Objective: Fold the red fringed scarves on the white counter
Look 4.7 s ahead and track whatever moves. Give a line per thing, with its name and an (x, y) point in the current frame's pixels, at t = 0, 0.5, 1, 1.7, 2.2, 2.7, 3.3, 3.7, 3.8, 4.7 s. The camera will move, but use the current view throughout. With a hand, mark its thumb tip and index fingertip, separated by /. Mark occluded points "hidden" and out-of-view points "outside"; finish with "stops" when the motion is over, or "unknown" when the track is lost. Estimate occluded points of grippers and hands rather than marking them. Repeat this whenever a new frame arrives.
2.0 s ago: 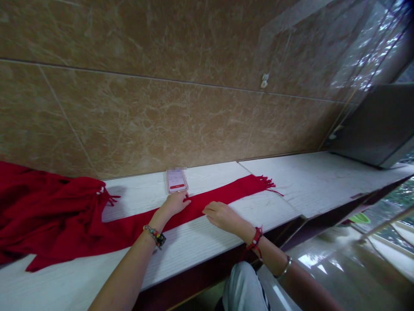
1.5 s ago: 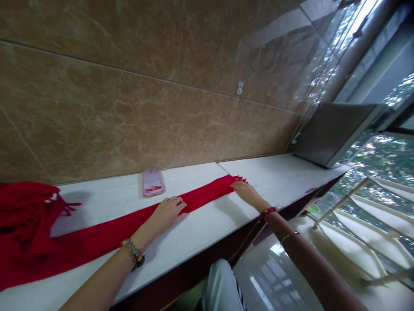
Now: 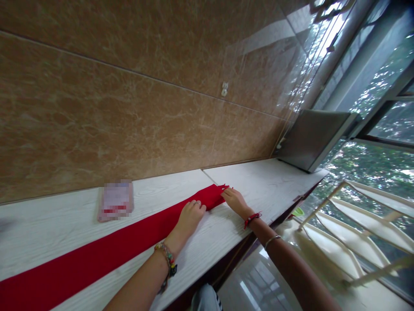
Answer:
red fringed scarf: (129, 241) (131, 239) (131, 241) (132, 239) (130, 240) (109, 251) (47, 282) (22, 295) (17, 297) outside
left hand: (200, 211)/(202, 212) (199, 211)/(202, 210) (198, 212)/(202, 213) (202, 218)/(203, 208) (203, 217)/(204, 214) (172, 227)/(175, 225) (138, 274)/(154, 256) (121, 248)/(131, 230) (119, 258)/(126, 237) (136, 232)/(140, 223)
right hand: (222, 195)/(222, 199) (219, 199)/(215, 199) (218, 199)/(219, 202) (223, 202)/(214, 199) (217, 205)/(207, 196) unknown

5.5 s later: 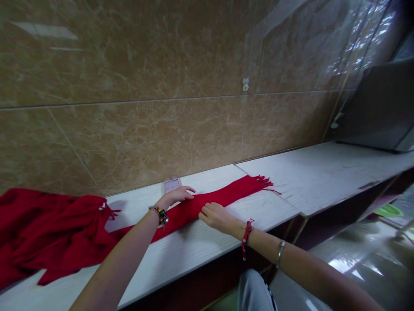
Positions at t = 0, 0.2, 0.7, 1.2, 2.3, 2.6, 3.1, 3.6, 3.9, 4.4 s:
red fringed scarf: (173, 219) (179, 209) (175, 193) (190, 194) (168, 207) (171, 211) (172, 209) (176, 210) (185, 211) (185, 206)
left hand: (193, 198)/(196, 193) (197, 186)/(199, 182) (236, 160)/(238, 157) (245, 174)/(247, 171) (200, 203)/(202, 204) (201, 212)/(207, 207) (193, 210)/(203, 208) (211, 209)/(215, 201) (225, 200)/(231, 197) (227, 193)/(231, 189)
right hand: (202, 216)/(203, 217) (206, 202)/(203, 200) (251, 169)/(246, 168) (259, 182)/(256, 183) (259, 183)/(256, 184) (259, 182)/(256, 183) (257, 184)/(255, 184) (260, 181)/(253, 176) (263, 181)/(256, 176) (259, 181)/(254, 178)

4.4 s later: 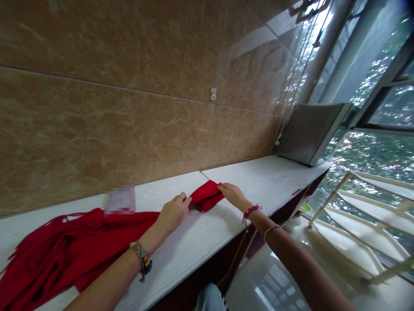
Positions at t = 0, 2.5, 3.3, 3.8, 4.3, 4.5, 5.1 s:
red fringed scarf: (133, 228) (106, 237) (116, 235) (109, 236) (64, 278) (81, 268) (88, 253)
left hand: (187, 207)/(192, 202) outside outside/(32, 242) outside unknown
right hand: (222, 191)/(217, 188) (151, 209)/(143, 207) (153, 225)/(141, 205) (154, 220)/(144, 207) (152, 222)/(141, 216) (152, 219)/(145, 210) (157, 221)/(154, 216)

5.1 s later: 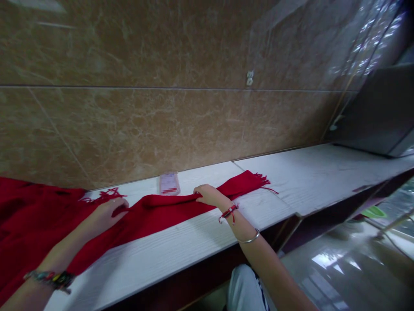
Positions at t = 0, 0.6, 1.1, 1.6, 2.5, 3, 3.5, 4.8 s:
red fringed scarf: (155, 214) (152, 220) (152, 224) (146, 227) (160, 220) (150, 216) (152, 220) (150, 223)
left hand: (125, 210)/(125, 210) (106, 233)/(114, 232) (114, 247)/(119, 248) (192, 216)/(194, 204) (211, 206)/(211, 196) (193, 210)/(197, 199) (200, 207)/(201, 196) (137, 226)/(139, 215)
right hand: (198, 200)/(195, 195) (215, 204)/(212, 205) (218, 208)/(215, 209) (216, 208)/(210, 199) (244, 181)/(239, 179) unknown

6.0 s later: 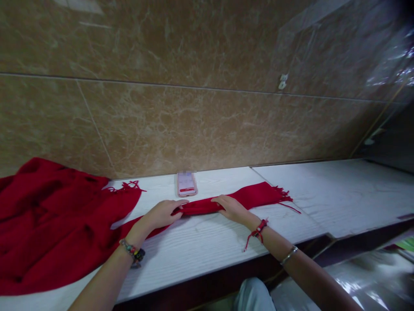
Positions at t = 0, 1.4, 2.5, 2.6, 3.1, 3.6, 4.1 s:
red fringed scarf: (191, 208) (155, 222) (155, 222) (155, 223) (154, 221) stops
left hand: (182, 214)/(189, 204) (195, 215)/(196, 215) (199, 217)/(199, 217) (198, 216)/(198, 218) (201, 230)/(209, 217) (196, 221)/(203, 212) (193, 223)/(194, 208)
right hand: (220, 208)/(211, 202) (208, 218)/(206, 208) (207, 213)/(209, 216) (207, 214)/(208, 215) (225, 214)/(218, 214) (221, 223)/(213, 208) (229, 214)/(227, 200)

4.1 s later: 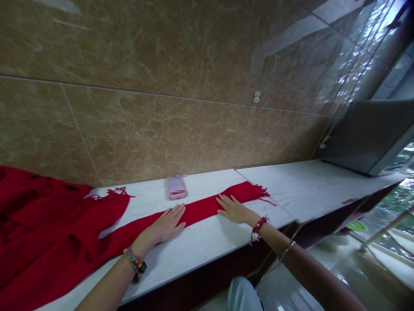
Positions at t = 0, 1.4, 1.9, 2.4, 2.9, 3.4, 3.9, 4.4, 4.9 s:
red fringed scarf: (142, 225) (145, 222) (135, 228) (162, 225) (181, 217) (181, 216) (183, 216) (182, 217) (184, 213)
left hand: (185, 223)/(186, 209) (185, 223)/(186, 208) (184, 231)/(185, 210) (154, 235)/(157, 218) (172, 228)/(175, 228) (170, 225)/(174, 226) (170, 224)/(176, 226) (163, 228)/(173, 233) (182, 228)/(185, 228)
right hand: (219, 212)/(216, 200) (206, 208)/(201, 197) (196, 215)/(191, 205) (195, 220)/(188, 211) (194, 224)/(190, 219) (194, 218)/(193, 221) (196, 215)/(194, 220) (196, 220)/(193, 223) (199, 220)/(191, 223)

